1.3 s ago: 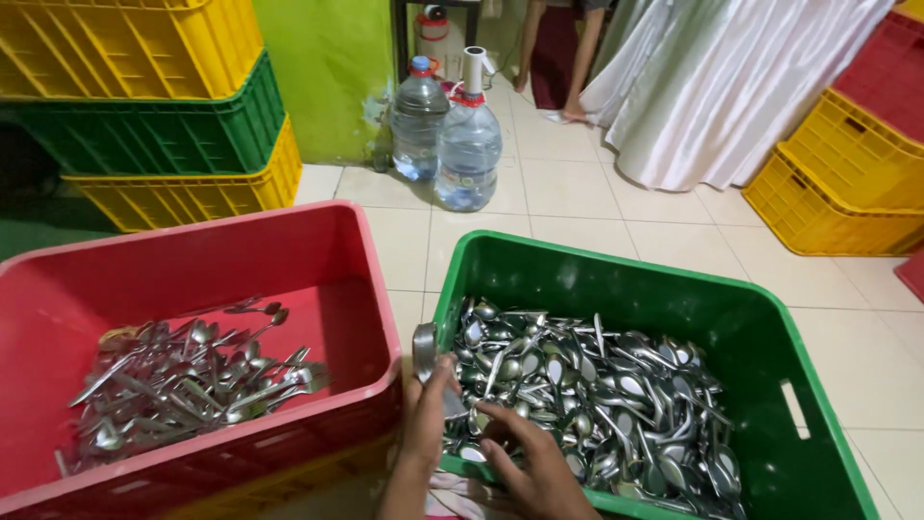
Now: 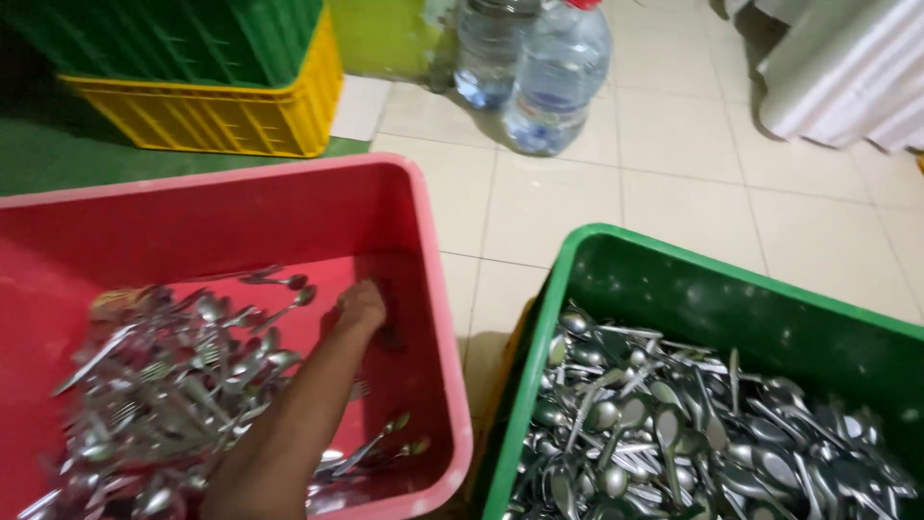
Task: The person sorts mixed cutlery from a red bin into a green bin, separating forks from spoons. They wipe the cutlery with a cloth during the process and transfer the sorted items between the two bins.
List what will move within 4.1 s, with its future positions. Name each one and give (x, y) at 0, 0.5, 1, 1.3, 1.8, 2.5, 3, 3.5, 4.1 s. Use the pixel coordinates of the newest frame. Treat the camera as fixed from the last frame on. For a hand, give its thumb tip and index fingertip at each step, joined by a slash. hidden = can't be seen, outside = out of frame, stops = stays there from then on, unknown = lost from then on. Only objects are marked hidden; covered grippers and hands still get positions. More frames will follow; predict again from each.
stack of steel spoons: (384, 326) (387, 273) (387, 273) (387, 273) (387, 273) (387, 273) hidden hidden hidden
left hand: (355, 282)/(341, 298) (386, 254)/(365, 237) (524, 365)/(534, 325) (590, 457)/(588, 416) (592, 430)/(590, 401) (593, 442)/(594, 411) (576, 436)/(570, 423) (600, 444)/(578, 436) (603, 449)/(584, 442)

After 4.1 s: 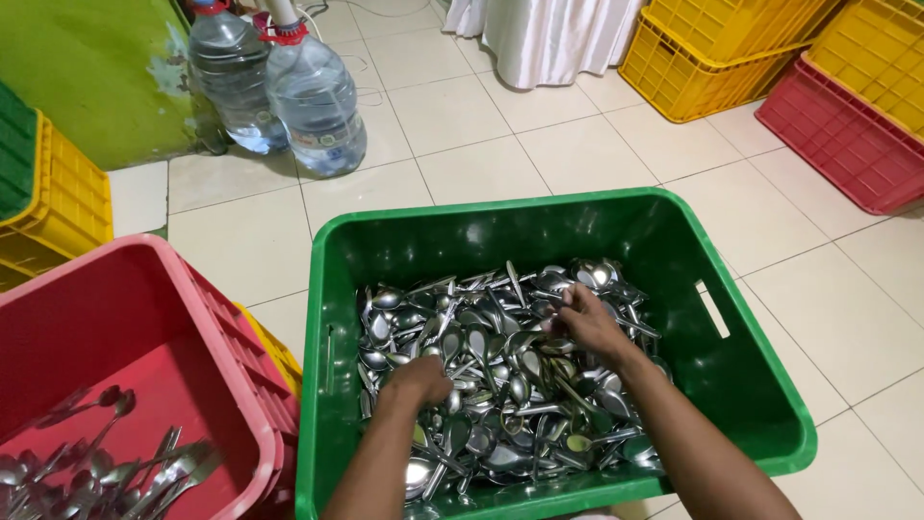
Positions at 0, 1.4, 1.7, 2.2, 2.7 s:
steel spoon: hidden hidden (462, 367) (513, 370) (519, 356)
steel spoon: hidden hidden hidden (529, 339) (530, 317)
left hand: (444, 384)/(435, 388) (463, 350)/(434, 331) (458, 348)/(447, 344) (507, 328)/(503, 323) (498, 313)/(492, 306)
right hand: (550, 319)/(552, 309) (538, 324)/(522, 287) (530, 327)/(529, 319) (521, 298)/(526, 303) (517, 346)/(505, 321)

